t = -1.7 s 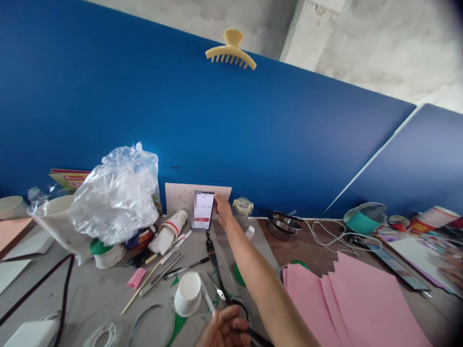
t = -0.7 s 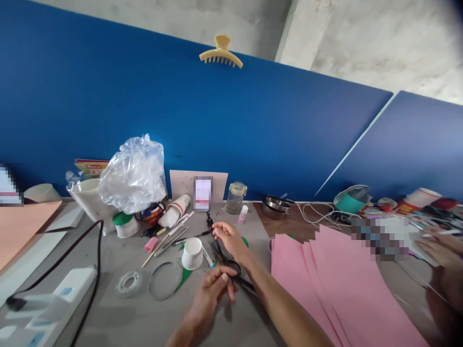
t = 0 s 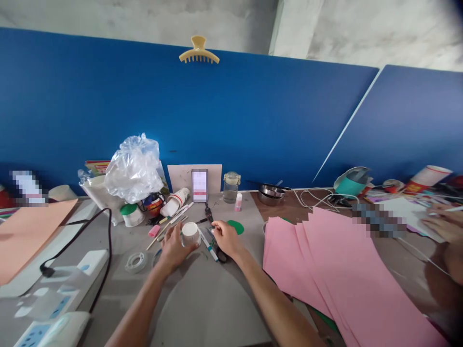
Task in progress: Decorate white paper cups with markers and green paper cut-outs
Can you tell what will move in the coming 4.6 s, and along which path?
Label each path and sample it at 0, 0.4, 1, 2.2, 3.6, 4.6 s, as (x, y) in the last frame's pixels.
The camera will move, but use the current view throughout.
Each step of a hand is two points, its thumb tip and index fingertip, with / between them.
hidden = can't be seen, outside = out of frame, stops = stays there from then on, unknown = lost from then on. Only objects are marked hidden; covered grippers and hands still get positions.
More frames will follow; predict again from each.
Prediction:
white paper cup: (190, 234) (182, 231) (168, 225) (198, 224) (201, 231) (201, 231)
white marker with teal band: (208, 246) (208, 246) (208, 246) (221, 223) (184, 235) (207, 212)
right hand: (214, 230)/(210, 225) (211, 235)/(208, 229) (199, 222)/(197, 223) (220, 222)/(216, 219) (190, 240)/(190, 257) (212, 221)/(208, 236)

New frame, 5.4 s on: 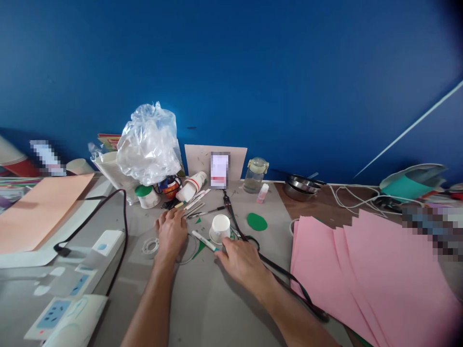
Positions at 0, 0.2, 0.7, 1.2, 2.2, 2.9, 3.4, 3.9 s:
white marker with teal band: (207, 243) (221, 247) stops
white marker with pink band: (194, 202) (194, 202) (194, 202) (194, 201) (214, 238) (189, 229) (186, 231) hidden
left hand: (183, 217)/(186, 211) (185, 215)/(186, 210) (190, 205)/(191, 203) (185, 204)/(185, 201) (214, 220)/(219, 224) (190, 215)/(190, 225) (185, 214)/(183, 225) unknown
right hand: (218, 250)/(223, 249) (224, 244)/(229, 248) (236, 228)/(236, 231) (239, 226)/(239, 230) (216, 237)/(217, 255) (209, 244)/(200, 259) unknown

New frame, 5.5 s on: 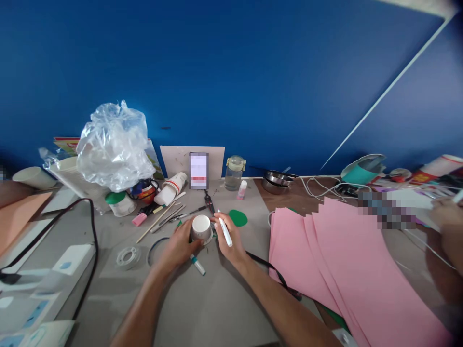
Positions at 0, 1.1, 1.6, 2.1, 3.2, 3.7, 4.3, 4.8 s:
white marker with pink band: (224, 228) (233, 233) (233, 234) (233, 235) (231, 233) stops
left hand: (201, 239)/(200, 217) (209, 230)/(206, 222) (213, 238)/(209, 222) (214, 239)/(210, 224) (213, 238)/(208, 225) stops
right hand: (217, 223)/(214, 215) (225, 224)/(216, 220) (221, 226)/(215, 225) (221, 226)/(218, 227) (219, 227)/(216, 227) (218, 227)/(215, 227) (216, 230)/(213, 229) (215, 230)/(211, 230)

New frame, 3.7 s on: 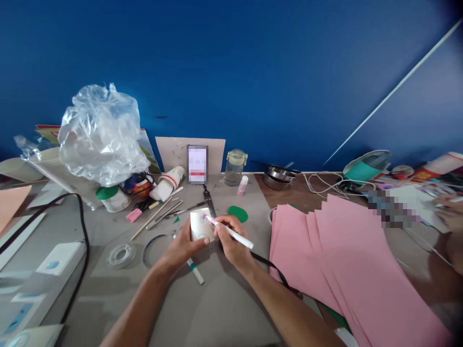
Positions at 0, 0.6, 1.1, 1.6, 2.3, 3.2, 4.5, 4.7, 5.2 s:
right hand: (217, 226)/(214, 225) (215, 229)/(212, 228) (214, 229)/(210, 228) (213, 230)/(210, 229) (217, 225)/(214, 225) (216, 225)/(214, 225) (216, 225)/(214, 224) (217, 225)/(215, 224) (225, 218)/(222, 217)

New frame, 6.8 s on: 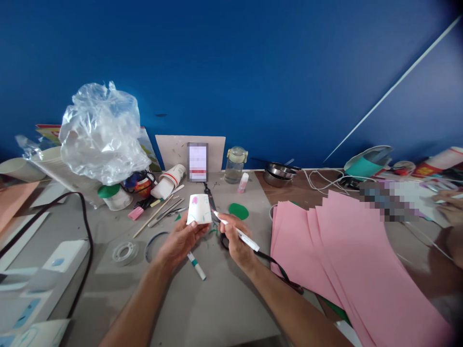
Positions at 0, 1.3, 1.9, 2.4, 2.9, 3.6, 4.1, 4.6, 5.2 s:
left hand: (199, 220)/(203, 208) (193, 217)/(200, 212) (191, 216)/(200, 212) (189, 216)/(199, 213) (194, 218)/(200, 206) (197, 220)/(201, 205) (196, 219)/(201, 209) (196, 220)/(200, 210) (192, 218)/(198, 214)
right hand: (227, 223)/(218, 218) (219, 226)/(217, 227) (219, 223)/(218, 226) (219, 224)/(218, 227) (217, 225)/(216, 226) (215, 226)/(215, 227) (216, 225)/(215, 227) (215, 225)/(215, 227) (219, 222)/(220, 224)

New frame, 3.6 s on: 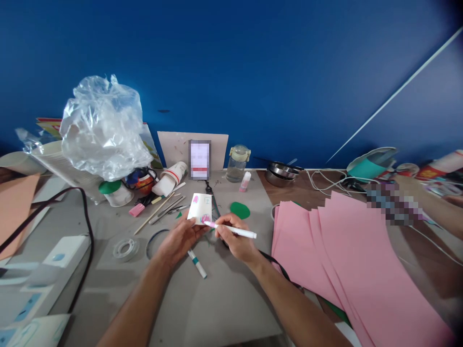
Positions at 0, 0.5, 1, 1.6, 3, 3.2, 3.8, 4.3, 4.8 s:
white marker with pink band: (231, 229) (232, 229) (231, 227) (235, 224) (235, 220) stops
right hand: (217, 225)/(217, 226) (219, 224)/(217, 226) (218, 224)/(217, 226) (222, 221)/(222, 223) (225, 217)/(224, 219) stops

